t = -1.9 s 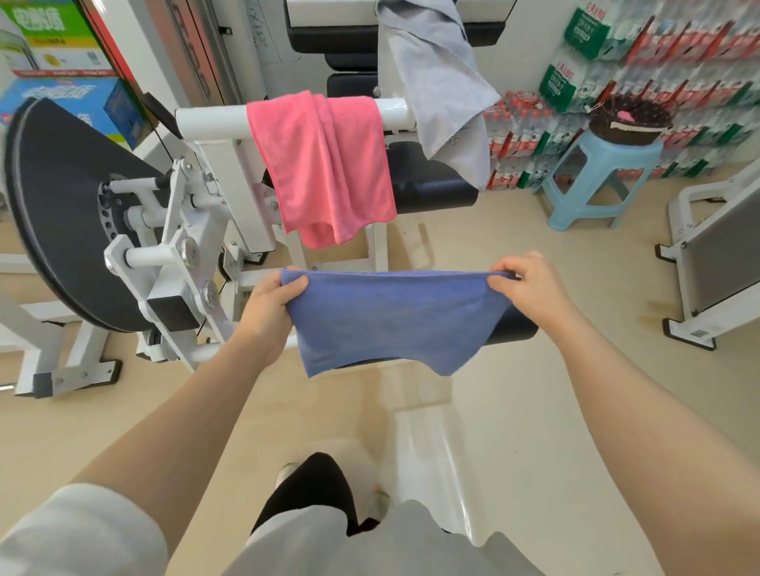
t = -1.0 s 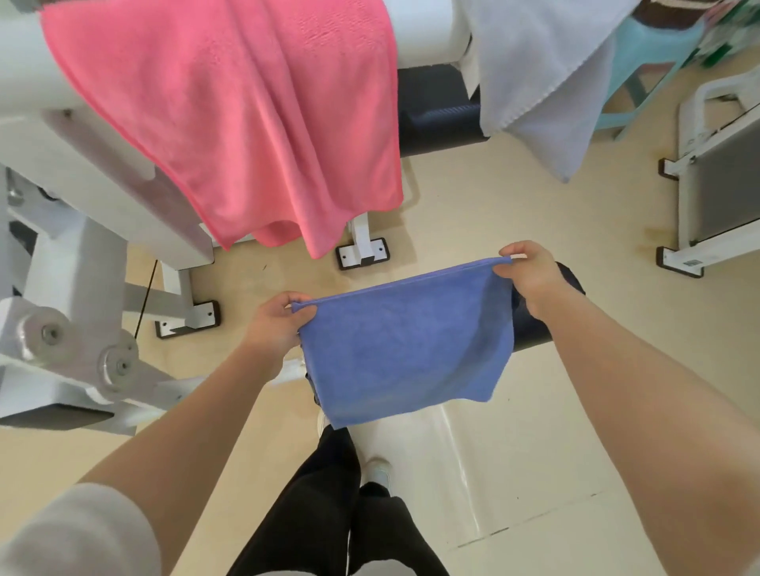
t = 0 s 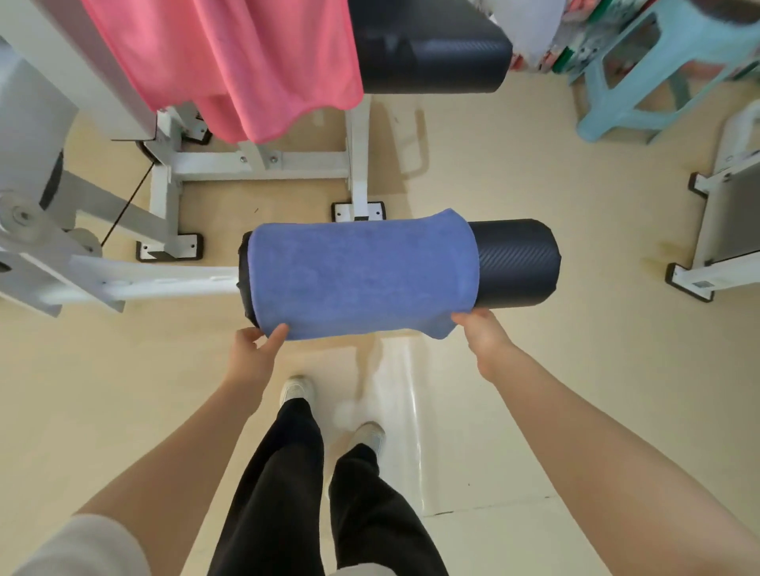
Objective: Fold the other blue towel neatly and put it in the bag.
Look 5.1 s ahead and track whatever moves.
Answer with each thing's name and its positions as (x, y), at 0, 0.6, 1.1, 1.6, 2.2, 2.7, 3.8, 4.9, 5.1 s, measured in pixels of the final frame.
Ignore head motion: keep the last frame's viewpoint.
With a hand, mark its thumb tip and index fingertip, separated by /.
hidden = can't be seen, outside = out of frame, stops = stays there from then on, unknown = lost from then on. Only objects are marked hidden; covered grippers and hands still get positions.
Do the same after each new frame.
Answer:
blue towel: (362, 278) (366, 296) (375, 326) (368, 280) (365, 255) (376, 282) (373, 280) (377, 268) (382, 268)
left hand: (286, 323)/(272, 334) (302, 339)/(301, 346) (281, 380)/(291, 378) (254, 329)/(281, 292) (261, 240)/(279, 248) (287, 273)/(296, 263) (271, 230)/(267, 247) (349, 293)/(341, 243) (337, 304)/(326, 241)
right hand: (454, 313)/(458, 307) (452, 332)/(442, 328) (485, 348)/(495, 331) (492, 304)/(481, 289) (461, 227)/(458, 246) (470, 284)/(472, 296) (491, 252)/(485, 259) (403, 256)/(410, 237) (470, 245)/(494, 225)

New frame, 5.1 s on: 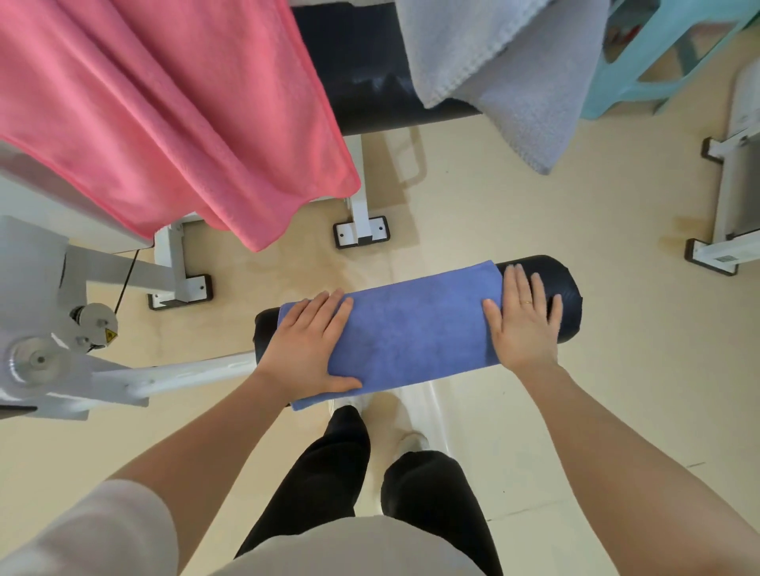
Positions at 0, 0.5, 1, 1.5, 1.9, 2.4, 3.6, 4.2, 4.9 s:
blue towel: (398, 333) (415, 332) (415, 334) (343, 353) (340, 353) (331, 348) (286, 350) (270, 353) (392, 299)
left hand: (359, 382)/(338, 310) (442, 347)/(415, 286) (440, 369)/(417, 284) (285, 334)/(306, 334) (319, 329)/(308, 333) (279, 327)/(269, 295) (269, 362)/(288, 333) (248, 316)/(261, 337) (372, 265)/(400, 262)
right hand: (486, 299)/(508, 270) (489, 310)/(496, 311) (475, 330)/(459, 298) (311, 352)/(317, 302) (363, 331)/(349, 305) (320, 379)/(365, 286) (277, 344)/(296, 314) (250, 363)/(264, 322) (395, 334)/(401, 272)

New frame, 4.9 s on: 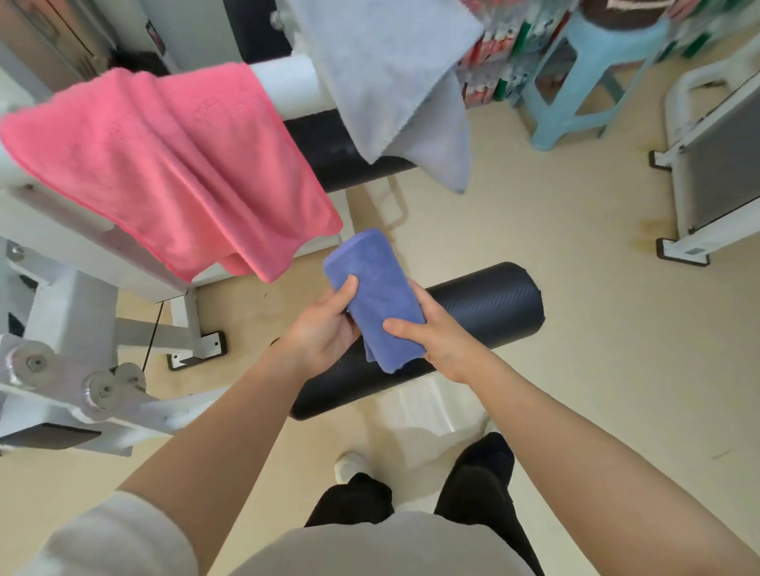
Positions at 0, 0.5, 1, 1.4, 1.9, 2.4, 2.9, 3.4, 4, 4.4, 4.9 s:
blue towel: (375, 300) (640, 266) (700, 150) (727, 15) outside outside outside (640, 6) (644, 3) outside outside
left hand: (357, 277)/(379, 274) (628, 241)/(620, 232) (694, 130)/(699, 124) outside outside outside outside outside (610, 19)/(609, 7) outside outside
right hand: (380, 322)/(379, 279) (692, 279)/(651, 247) (750, 135)/(747, 131) outside outside outside outside (651, 3)/(667, 7) (632, 6)/outside outside outside

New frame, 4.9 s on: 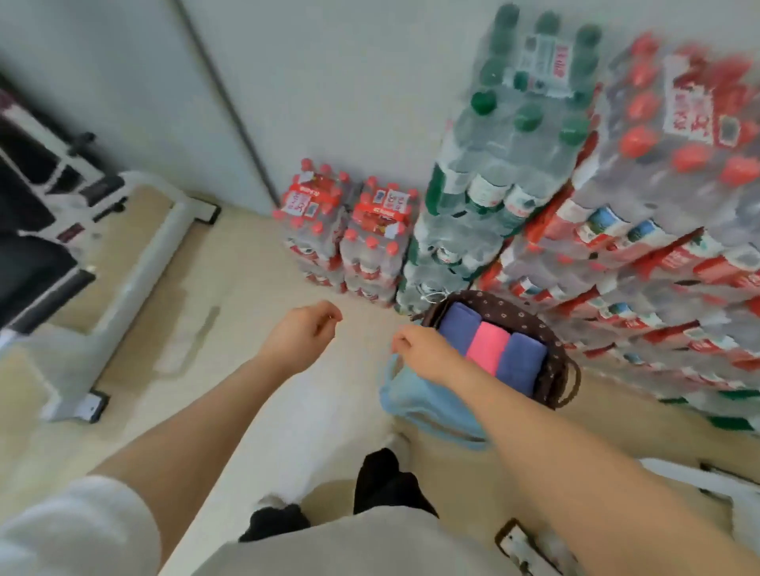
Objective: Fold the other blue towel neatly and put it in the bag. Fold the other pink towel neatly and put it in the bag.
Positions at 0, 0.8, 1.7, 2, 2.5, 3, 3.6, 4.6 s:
left hand: (329, 317)/(339, 316) outside outside outside outside outside outside outside
right hand: (402, 343)/(389, 355) outside outside outside outside outside unknown

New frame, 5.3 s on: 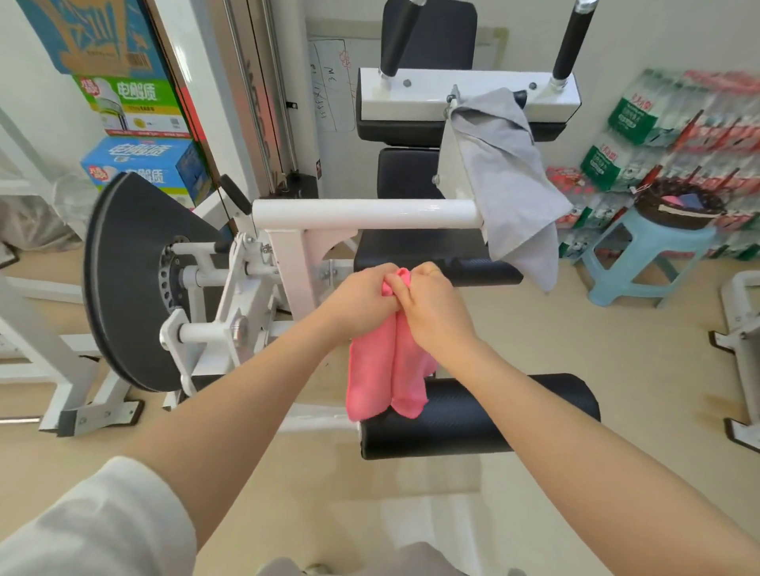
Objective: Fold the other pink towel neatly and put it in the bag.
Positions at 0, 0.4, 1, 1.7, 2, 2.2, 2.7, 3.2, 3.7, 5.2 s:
pink towel: (389, 350) (425, 346) (453, 360) (453, 360) (480, 378) (491, 374) (489, 367) (455, 362) (429, 349) (447, 440)
left hand: (399, 290)/(395, 296) (382, 248)/(399, 256) (453, 325)/(449, 305) (468, 301)/(470, 297) (484, 305)/(497, 305) (495, 304)/(509, 306) (462, 288)/(487, 299) (385, 286)/(390, 303) (376, 265)/(386, 276) (387, 439)/(395, 454)
right hand: (391, 272)/(394, 291) (427, 299)/(453, 310) (459, 296)/(462, 296) (471, 320)/(476, 326) (485, 308)/(496, 316) (496, 295)/(507, 311) (505, 333)/(511, 346) (541, 324)/(533, 326) (519, 310)/(527, 315) (554, 477)/(543, 476)

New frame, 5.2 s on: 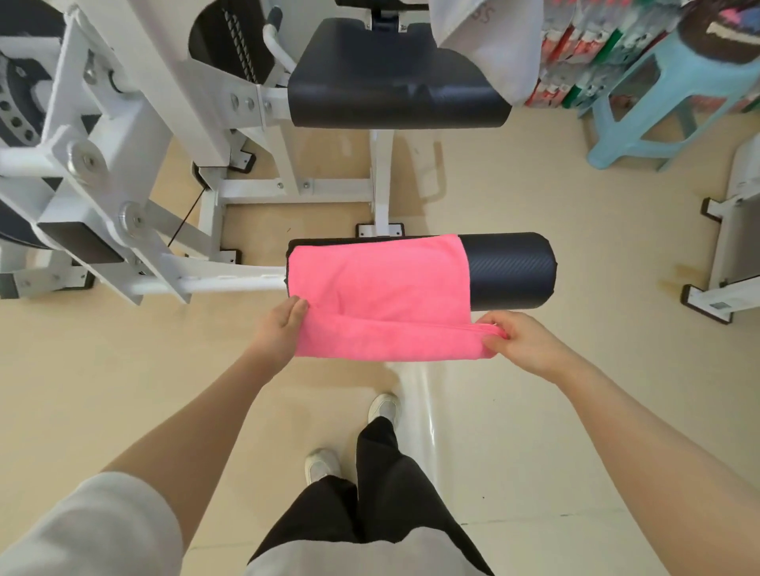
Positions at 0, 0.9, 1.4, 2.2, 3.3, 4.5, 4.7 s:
pink towel: (382, 302) (382, 291) (410, 262) (408, 267) (392, 257) (362, 265) (346, 260)
left hand: (305, 300)/(315, 315) (294, 275)/(290, 264) (314, 222)/(318, 226) (375, 308)/(349, 252) (381, 257)/(384, 232) (347, 281)/(363, 237) (343, 267)/(349, 240)
right hand: (485, 337)/(474, 336) (452, 259)/(461, 247) (486, 214)/(489, 220) (463, 260)/(478, 235) (412, 229)/(398, 197) (386, 265)/(391, 250) (353, 254)/(364, 228)

